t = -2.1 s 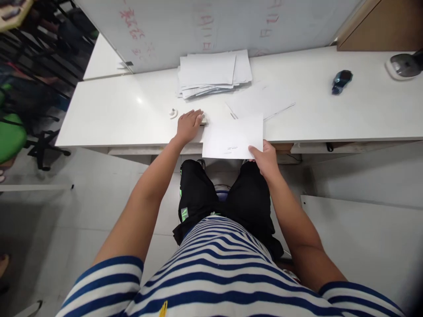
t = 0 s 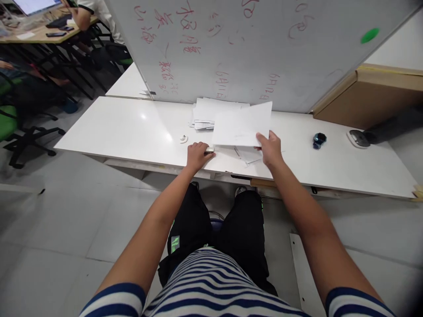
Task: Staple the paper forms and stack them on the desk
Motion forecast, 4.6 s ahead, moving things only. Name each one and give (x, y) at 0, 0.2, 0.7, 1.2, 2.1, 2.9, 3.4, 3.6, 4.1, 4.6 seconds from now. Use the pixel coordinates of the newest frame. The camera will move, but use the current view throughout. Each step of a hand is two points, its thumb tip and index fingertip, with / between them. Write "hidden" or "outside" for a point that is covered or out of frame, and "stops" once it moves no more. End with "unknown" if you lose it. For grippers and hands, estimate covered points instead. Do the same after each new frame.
white paper forms: (242, 126) (230, 106) (222, 112) stops
white paper forms: (251, 154) (251, 154) (251, 154) (251, 154) hidden (259, 165) (260, 167) (258, 166) (240, 164) (242, 154)
small white stapler: (208, 151) (209, 151) (208, 150) (208, 149) (204, 146) (199, 147) stops
left hand: (214, 154)/(209, 150) (214, 154)/(208, 150) (214, 154)/(208, 150) (214, 153)/(208, 149) (211, 149)/(205, 141) (240, 170)/(236, 162) (234, 170)/(232, 167) (227, 165)/(227, 164) (212, 158)/(209, 157) (222, 152)/(222, 144)
right hand: (257, 134)/(257, 134) (243, 110)/(244, 110) (249, 139)/(258, 129) (256, 147)/(275, 139) unknown

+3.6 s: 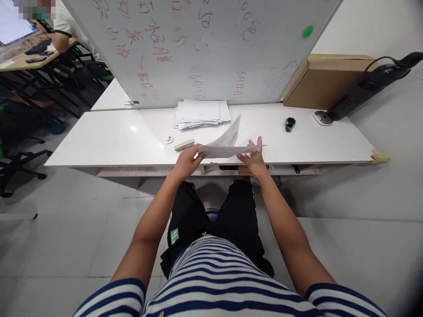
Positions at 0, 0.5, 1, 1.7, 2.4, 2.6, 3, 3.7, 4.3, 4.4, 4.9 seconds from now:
white paper forms: (228, 147) (213, 148) (211, 138) (211, 143) (211, 159) (211, 160) (209, 160) (211, 160) (205, 144) (207, 145) (216, 161)
left hand: (206, 153)/(207, 153) (193, 149)/(191, 150) (198, 141)/(199, 136) (204, 149)/(205, 148) (207, 157)/(208, 154) (208, 158)/(208, 155) (204, 158)/(203, 156) (206, 160)/(207, 158) (197, 148)/(197, 147) (198, 150)/(199, 152) (198, 149)/(194, 145)
right hand: (238, 153)/(262, 136) (232, 148)/(232, 145) (223, 146)/(223, 142) (222, 152)/(221, 150) (219, 170)/(224, 175) (217, 170)/(225, 177) (220, 171)/(231, 179) (222, 167)/(227, 171) (218, 149)/(219, 144) (219, 151)/(220, 146) (232, 166)/(232, 167)

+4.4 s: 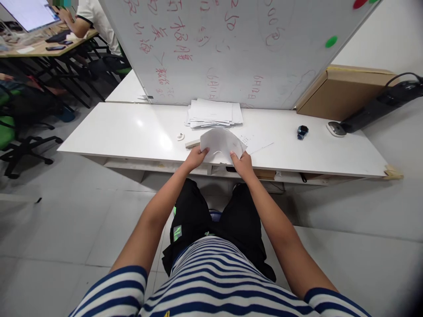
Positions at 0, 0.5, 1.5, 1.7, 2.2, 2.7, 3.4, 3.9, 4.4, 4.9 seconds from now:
white paper forms: (221, 144) (229, 160) (223, 159) (224, 159) (224, 160) (225, 159) (225, 160) (225, 160) (225, 159) (240, 139)
small white stapler: (192, 144) (194, 143) (201, 144) (201, 144) (202, 144) (203, 144) (203, 144) (204, 145) (201, 142) (197, 142)
left hand: (210, 148)/(210, 151) (210, 147)/(206, 143) (202, 140)/(205, 142) (202, 140)/(205, 142) (202, 139)/(204, 141) (202, 139)/(205, 141) (203, 139)/(205, 141) (204, 140)/(205, 142) (200, 135)/(196, 131) (197, 146)/(194, 143)
right hand: (231, 151)/(231, 147) (242, 167)/(241, 168) (235, 162)/(236, 161) (235, 162)/(237, 162) (236, 162)/(237, 162) (236, 162)/(238, 161) (236, 162)/(238, 162) (236, 162)/(238, 162) (237, 162)/(238, 162) (256, 137)/(255, 139)

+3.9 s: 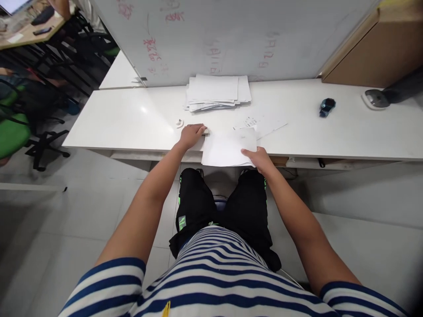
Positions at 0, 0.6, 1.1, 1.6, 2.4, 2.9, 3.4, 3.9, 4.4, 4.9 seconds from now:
white paper forms: (229, 148) (229, 147) (246, 122) (234, 108) (217, 87) stops
white paper forms with handwriting: (262, 126) (262, 126) (262, 126) (262, 126) (262, 126) (262, 126) (262, 126) (252, 126) (236, 136) (242, 144)
small white stapler: (204, 132) (200, 129) (197, 129) (194, 127) stops
left hand: (204, 126)/(207, 128) (199, 121)/(195, 116) (197, 134)/(194, 129) (197, 133)/(193, 130) (195, 133)/(192, 130) (195, 132)/(192, 130) (195, 132)/(192, 130) (197, 132)/(190, 125) (219, 148)/(222, 143) (220, 150)/(218, 143)
right hand: (242, 150)/(244, 149) (242, 149)/(244, 149) (265, 119)/(265, 121) unknown

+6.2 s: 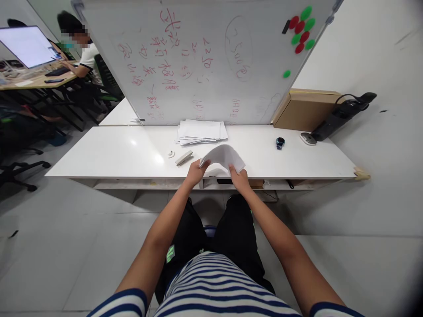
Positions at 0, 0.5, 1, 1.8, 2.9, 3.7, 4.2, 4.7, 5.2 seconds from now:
white paper forms with handwriting: (222, 158) (231, 164) (231, 174) (227, 185) (217, 166) (219, 166) (219, 166) (228, 163) (260, 167)
left hand: (209, 161)/(208, 165) (208, 167)/(202, 162) (216, 175)/(219, 174) (191, 156)/(189, 155) (192, 155)/(193, 156) stops
right hand: (229, 165)/(228, 164) (241, 175)/(238, 174) (215, 202)/(227, 186) (229, 193)/(229, 194) (218, 175)/(217, 180) (220, 175)/(218, 181) (220, 176)/(219, 183) (226, 174)/(223, 179) (248, 181)/(247, 180)

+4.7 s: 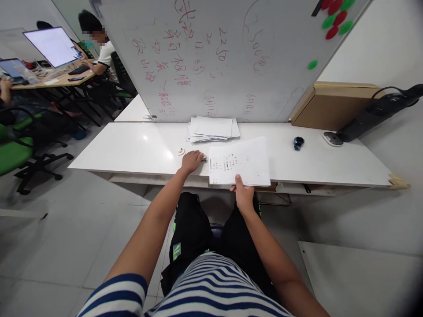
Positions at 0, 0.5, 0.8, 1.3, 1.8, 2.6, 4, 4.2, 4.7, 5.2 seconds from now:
white paper forms with handwriting: (239, 163) (278, 171) (277, 173) (243, 158) (219, 116) (213, 128) (213, 128) (212, 127) (213, 125) (210, 123)
left hand: (202, 154)/(203, 154) (203, 154)/(203, 156) (203, 154)/(202, 156) (208, 161)/(205, 156) (209, 161)/(203, 160) (207, 161)/(201, 160) (205, 159)/(200, 160) (205, 159)/(199, 160) (205, 160)/(200, 160) (200, 156)/(197, 151)
right hand: (237, 174)/(234, 179) (263, 186)/(262, 183) (260, 188)/(256, 188) (243, 167)/(240, 174) (217, 123)/(216, 126) (215, 148)/(217, 143) (222, 136)/(221, 130) (225, 138)/(219, 137) (223, 135)/(222, 137) (229, 126)/(226, 123)

